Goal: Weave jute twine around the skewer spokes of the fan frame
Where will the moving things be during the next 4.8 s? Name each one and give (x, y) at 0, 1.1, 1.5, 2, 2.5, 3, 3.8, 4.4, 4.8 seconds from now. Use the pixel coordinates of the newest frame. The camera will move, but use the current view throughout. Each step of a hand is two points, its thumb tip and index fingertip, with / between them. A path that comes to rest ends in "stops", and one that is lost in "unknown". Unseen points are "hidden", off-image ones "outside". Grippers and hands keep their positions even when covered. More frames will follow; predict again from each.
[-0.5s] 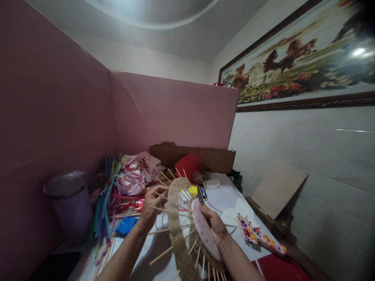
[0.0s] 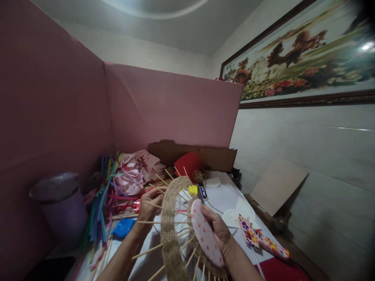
fan frame of skewers with woven jute and pink dotted center: (185, 230) (185, 230) (187, 228) (187, 227) (189, 227) (192, 224) stops
strand of jute twine: hidden hidden hidden hidden (158, 188) (161, 185) (166, 189) (164, 195) (163, 200)
left hand: (169, 194)/(168, 190) (168, 191)/(167, 191) (166, 192)/(167, 193) (154, 186)/(163, 191) (156, 189)/(157, 190) (158, 189)/(158, 187) (164, 191)/(159, 201) (146, 179)/(157, 196) (153, 182)/(161, 200)
right hand: (200, 206)/(196, 204) (203, 205)/(200, 201) (203, 203)/(200, 200) (205, 201)/(201, 199) (206, 200)/(203, 199) (210, 197)/(206, 195) (211, 196)/(209, 196) stops

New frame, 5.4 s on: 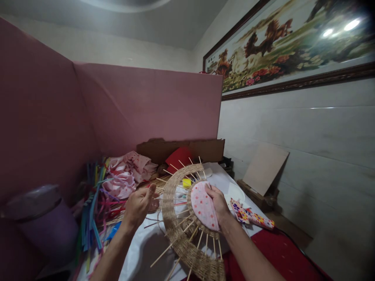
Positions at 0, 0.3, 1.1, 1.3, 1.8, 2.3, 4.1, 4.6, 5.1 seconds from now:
fan frame of skewers with woven jute and pink dotted center: (189, 215) (189, 215) (191, 212) (192, 212) (190, 211) (192, 209) (196, 202) (197, 197) (199, 196)
left hand: (155, 186)/(157, 198) (155, 185)/(157, 196) (140, 182)/(155, 198) (140, 184)/(159, 196) (146, 183)/(159, 197) (156, 186)/(160, 196) unknown
right hand: (204, 185)/(204, 186) (205, 185)/(205, 186) (209, 185)/(207, 185) (209, 185)/(206, 186) (209, 185)/(209, 183) (212, 184)/(212, 184) (215, 185)/(209, 185) (220, 184)/(219, 184) (223, 183)/(222, 183)

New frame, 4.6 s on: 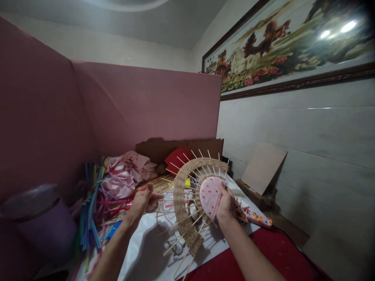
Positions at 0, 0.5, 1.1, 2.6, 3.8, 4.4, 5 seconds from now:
fan frame of skewers with woven jute and pink dotted center: (196, 197) (198, 195) (199, 195) (205, 187) hidden (208, 184) (210, 184)
strand of jute twine: (158, 215) (158, 214) (158, 215) (166, 215) (166, 215) (165, 215) (163, 221)
left hand: (152, 184)/(163, 201) (155, 183)/(166, 201) (164, 191)/(167, 204) (174, 195)/(170, 211) (172, 196)/(171, 211) (173, 196)/(171, 216) (166, 191)/(181, 205)
right hand: (219, 183)/(218, 183) (222, 182)/(220, 183) (222, 182)/(221, 181) (227, 183)/(224, 185) unknown

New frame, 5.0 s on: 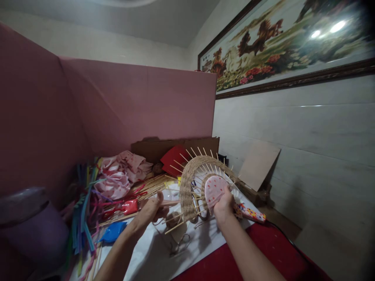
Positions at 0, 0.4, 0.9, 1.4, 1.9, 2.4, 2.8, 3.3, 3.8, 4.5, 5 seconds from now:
fan frame of skewers with woven jute and pink dotted center: (206, 182) (209, 180) (215, 176) (222, 171) (230, 165) (209, 162) (207, 161) (208, 166) (214, 168) (220, 168) (227, 170)
ball of jute twine: (176, 226) (176, 226) (176, 226) (176, 226) (176, 226) (176, 226) (176, 226) (176, 226) (176, 226) (176, 226) (175, 209)
strand of jute twine: (158, 221) (160, 221) (164, 213) (178, 199) (191, 208) (167, 217) (164, 226) (167, 218) (170, 194) (175, 192) (167, 237)
left hand: (161, 190)/(177, 205) (160, 190)/(177, 204) (168, 189)/(175, 205) (177, 196)/(175, 209) (197, 210)/(192, 200) (167, 200)/(164, 190) (170, 192)/(168, 184) (165, 195)/(167, 189) (168, 200)/(170, 196) (172, 207)/(175, 195) (180, 215)/(183, 201)
right hand: (226, 184)/(219, 182) (230, 183)/(225, 182) (236, 179)/(233, 181) (245, 178)/(241, 179) (256, 176)/(249, 172) (198, 178)/(196, 174) (189, 179)/(189, 172) (188, 184)/(187, 179) (194, 182)/(192, 175) (200, 177)/(198, 170) (204, 175)/(204, 169)

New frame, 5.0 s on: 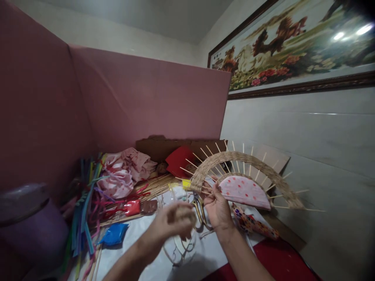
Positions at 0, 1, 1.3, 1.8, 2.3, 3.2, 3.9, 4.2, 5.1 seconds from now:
ball of jute twine: (183, 219) (166, 197) hidden hidden hidden (171, 209) (166, 202) (161, 200) (163, 198)
strand of jute twine: (173, 250) (167, 236) (163, 224) (160, 208) (156, 155) (156, 201) (167, 245) (165, 242) (164, 240)
left hand: (189, 227)/(192, 209) (166, 197)/(168, 183) (150, 182)/(157, 180) (155, 172)/(157, 173) (145, 136)/(141, 137) (154, 175)/(155, 175) (168, 208)/(172, 201) (164, 200)/(166, 196) (162, 201)/(167, 199)

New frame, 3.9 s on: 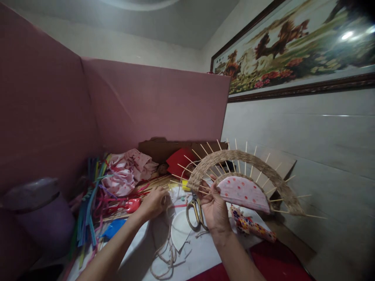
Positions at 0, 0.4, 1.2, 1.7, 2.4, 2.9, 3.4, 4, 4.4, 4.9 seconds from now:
ball of jute twine: (165, 201) (160, 199) (162, 198) (161, 197) stops
left hand: (167, 207)/(170, 201) (163, 199)/(165, 195) (161, 200)/(166, 198) (160, 200)/(166, 198) (161, 200)/(164, 201) (158, 200)/(163, 196) (159, 201)/(156, 199) (161, 202)/(162, 198) (155, 199)/(157, 198) (151, 200)/(155, 199)

